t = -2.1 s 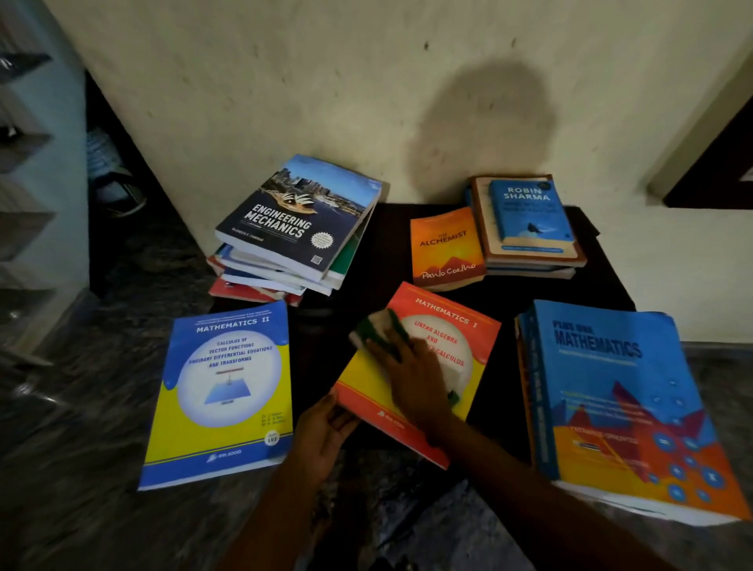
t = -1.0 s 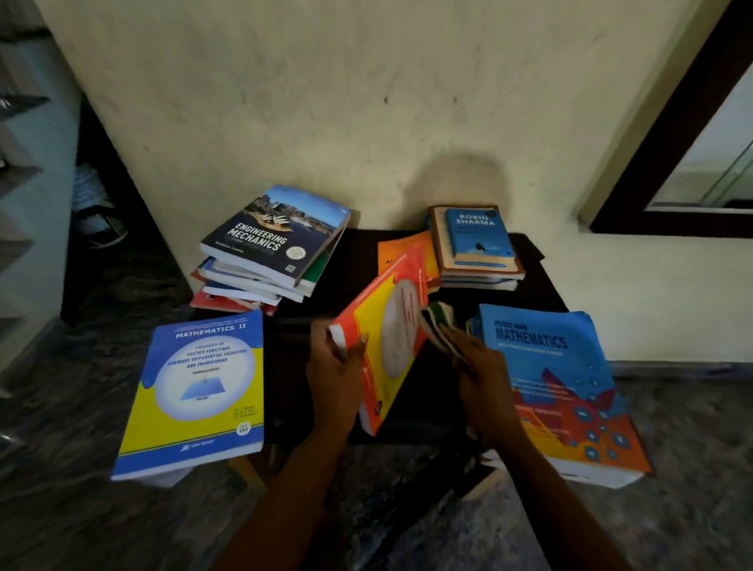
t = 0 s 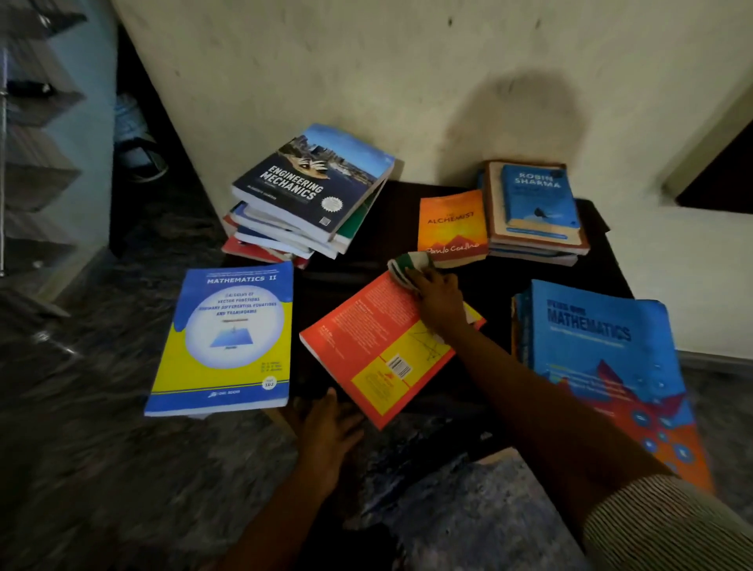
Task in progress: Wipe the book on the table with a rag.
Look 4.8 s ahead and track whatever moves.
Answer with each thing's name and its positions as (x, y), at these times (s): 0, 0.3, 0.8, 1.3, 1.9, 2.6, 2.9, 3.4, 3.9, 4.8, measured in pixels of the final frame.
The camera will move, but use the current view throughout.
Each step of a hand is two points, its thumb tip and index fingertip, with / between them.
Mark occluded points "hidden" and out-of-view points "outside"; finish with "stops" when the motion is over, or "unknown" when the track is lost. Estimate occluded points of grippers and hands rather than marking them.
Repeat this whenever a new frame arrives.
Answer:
green and white striped rag: (411, 271) (354, 312) (444, 314) (423, 358) (386, 303) (336, 304) (362, 293) (497, 267) (502, 255) (410, 298)
red and yellow Mathematics I book: (391, 341) (391, 341) (391, 341) (400, 339) (289, 322) (242, 328) (242, 329) (227, 332) stops
orange The Alchemist book: (453, 227) (453, 227) (453, 227) (453, 227) (453, 227) (453, 227) (453, 227) (453, 217) (446, 218) (416, 336)
left hand: (339, 391)/(348, 392) (326, 386)/(352, 396) (332, 371)/(352, 381) (375, 354)/(358, 356) (225, 330)/(211, 309) (218, 416)/(259, 363) (289, 379)/(305, 319) (440, 240)/(430, 236) (430, 238)/(425, 230) (357, 345)/(368, 339)
right hand: (422, 286)/(410, 264) (358, 350)/(340, 326) (448, 353)/(439, 324) (442, 406)/(423, 356) (405, 337)/(385, 296) (358, 330)/(338, 299) (386, 321)/(368, 287) (502, 301)/(502, 268) (506, 286)/(507, 255) (410, 328)/(402, 300)

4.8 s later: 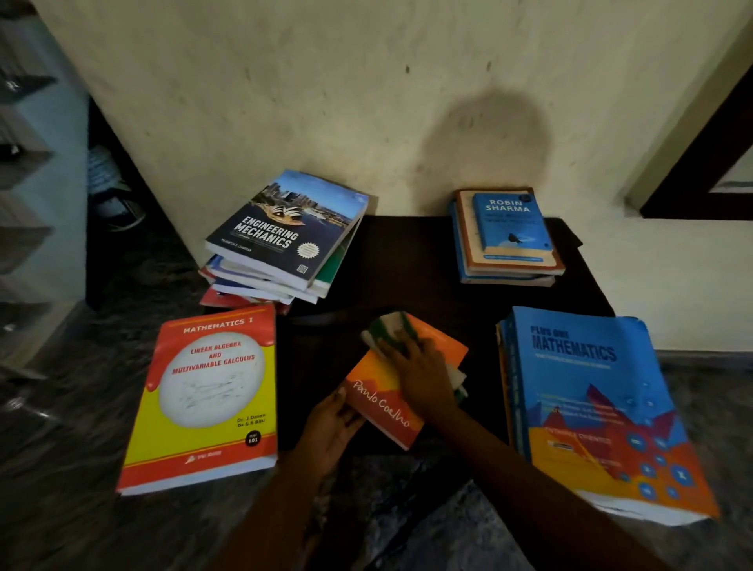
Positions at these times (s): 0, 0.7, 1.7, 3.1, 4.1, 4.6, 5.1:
green and white striped rag: (393, 336) (429, 360) (438, 348) (428, 404) (285, 347) (406, 288) (555, 274)
orange The Alchemist book: (402, 377) (403, 378) (386, 383) (390, 379) (190, 386) stops
left hand: (344, 390)/(355, 383) (347, 389)/(356, 381) (364, 440)/(372, 419) (392, 451)/(375, 400) (124, 434)/(148, 425) (319, 310)/(322, 296) (514, 227)/(473, 242)
right hand: (396, 367)/(386, 338) (420, 425)/(412, 380) (457, 378)/(441, 345) (451, 450)/(432, 408) (313, 374)/(289, 347) (422, 317)/(409, 288) (566, 318)/(561, 281)

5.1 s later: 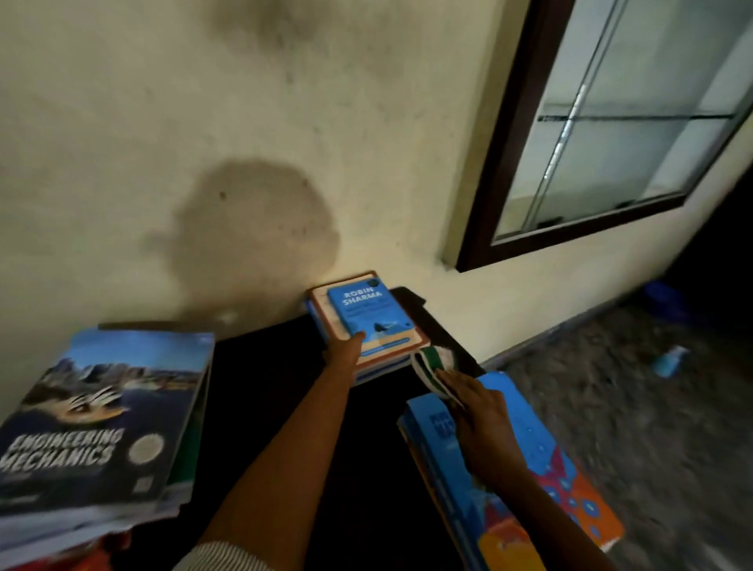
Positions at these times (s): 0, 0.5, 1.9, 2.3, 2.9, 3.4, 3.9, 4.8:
green and white striped rag: (434, 369) (424, 376) outside (359, 470) (386, 474) (334, 473) outside (350, 560)
blue Robin Sharma book: (369, 310) (360, 314) (324, 518) (318, 531) (291, 474) outside (308, 557) (294, 550)
left hand: (378, 322)/(343, 343) (343, 339)/(335, 347) outside outside (243, 552)/(234, 528) outside outside outside
right hand: (460, 408)/(441, 373) (444, 423)/(423, 385) outside (385, 532)/(350, 486) (424, 527)/(388, 476) (363, 498)/(337, 462) outside outside/(352, 549)

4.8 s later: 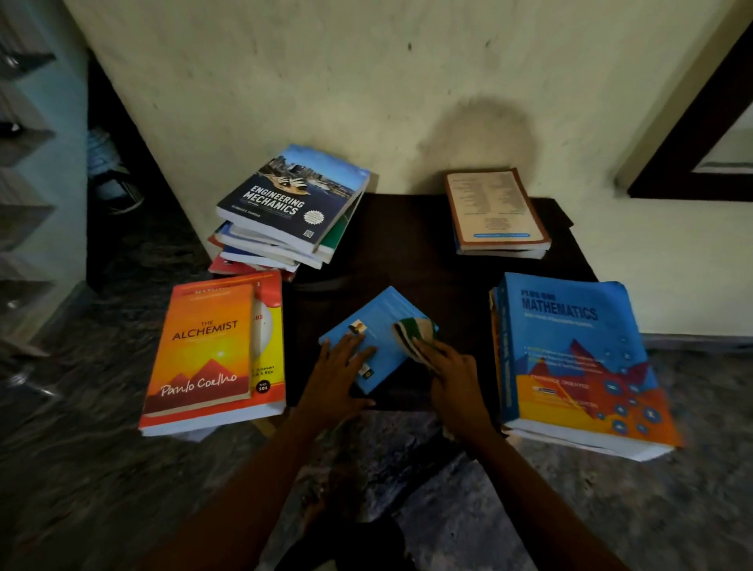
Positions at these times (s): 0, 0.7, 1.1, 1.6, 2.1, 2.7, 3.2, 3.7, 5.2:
green and white striped rag: (414, 338) (328, 288) (294, 301) (414, 247) (515, 239) (490, 217) (418, 264) (370, 295) (513, 215)
blue Robin Sharma book: (379, 338) (251, 316) (224, 339) (218, 343) stops
brown Applied Costing book: (495, 210) (495, 210) (495, 210) (495, 210) (491, 206) (438, 224) (382, 332) (382, 333) (428, 235)
left hand: (377, 400)/(371, 348) (177, 335)/(204, 331) (177, 366)/(183, 363) (352, 256)/(358, 255) (489, 231)/(475, 239) (407, 249)/(408, 240) (339, 359)/(339, 356) (323, 369)/(332, 363) (397, 237)/(405, 231)
right hand: (440, 369)/(418, 335) (351, 318)/(330, 292) (316, 320)/(300, 300) (433, 272)/(425, 247) (521, 267)/(518, 246) (499, 245)/(494, 218) (428, 289)/(421, 264) (377, 319)/(359, 293) (526, 258)/(526, 219)

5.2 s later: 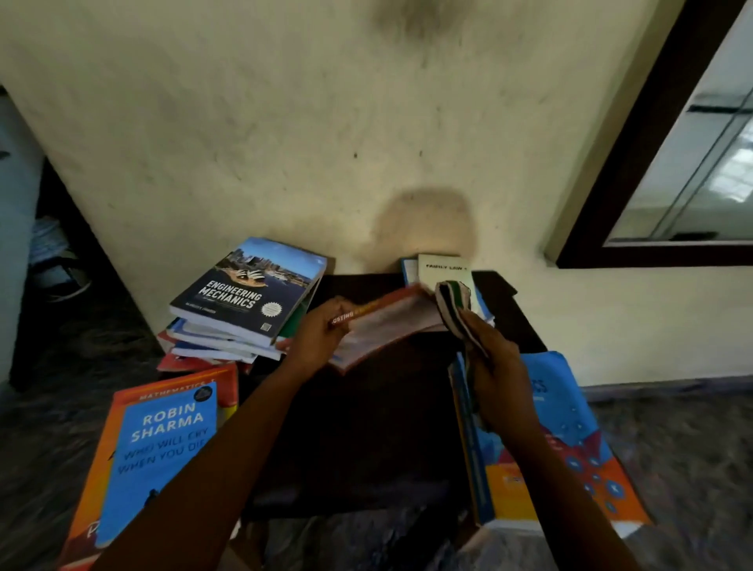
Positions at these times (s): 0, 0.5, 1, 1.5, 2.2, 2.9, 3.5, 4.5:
green and white striped rag: (455, 306) (396, 368) (326, 355) (312, 425) (345, 395) (366, 413) (242, 400) (446, 310)
brown Applied Costing book: (382, 324) (340, 419) (346, 429) (344, 452) (346, 451) (342, 439) (162, 480) (156, 482)
left hand: (353, 328)/(361, 321) (308, 453)/(287, 418) (309, 450)/(284, 432) (272, 435)/(291, 436) (288, 444)/(291, 438) (293, 431)/(283, 412) (83, 477)/(87, 464) (400, 309)/(394, 307)
right hand: (472, 345)/(467, 309) (415, 402)/(401, 371) (335, 375)/(326, 353) (337, 460)/(306, 438) (365, 422)/(345, 411) (393, 444)/(376, 413) (285, 412)/(251, 393) (468, 346)/(451, 314)

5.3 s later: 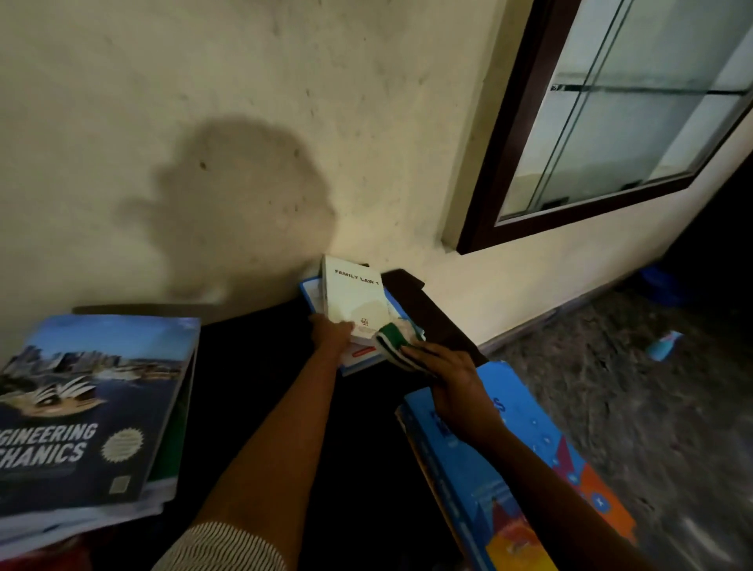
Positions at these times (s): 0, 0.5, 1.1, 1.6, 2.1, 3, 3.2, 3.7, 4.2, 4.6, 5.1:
green and white striped rag: (399, 341) (314, 388) (296, 457) (344, 428) (341, 538) (305, 450) (283, 490) (322, 515) outside (349, 484) outside
cream Family Law book: (356, 298) (314, 477) (316, 522) (312, 520) (325, 524) (305, 563) (302, 559) (304, 557) (305, 535) (302, 564) outside
left hand: (354, 325)/(329, 321) (272, 513)/(266, 502) outside outside (275, 566)/outside outside outside outside outside outside outside
right hand: (442, 377)/(407, 346) (356, 418)/(321, 386) (315, 496)/(280, 461) (364, 452)/(341, 411) outside/(345, 534) (332, 467)/(299, 440) (302, 534)/(263, 512) (349, 548)/(315, 511) outside (364, 526)/(337, 476) outside

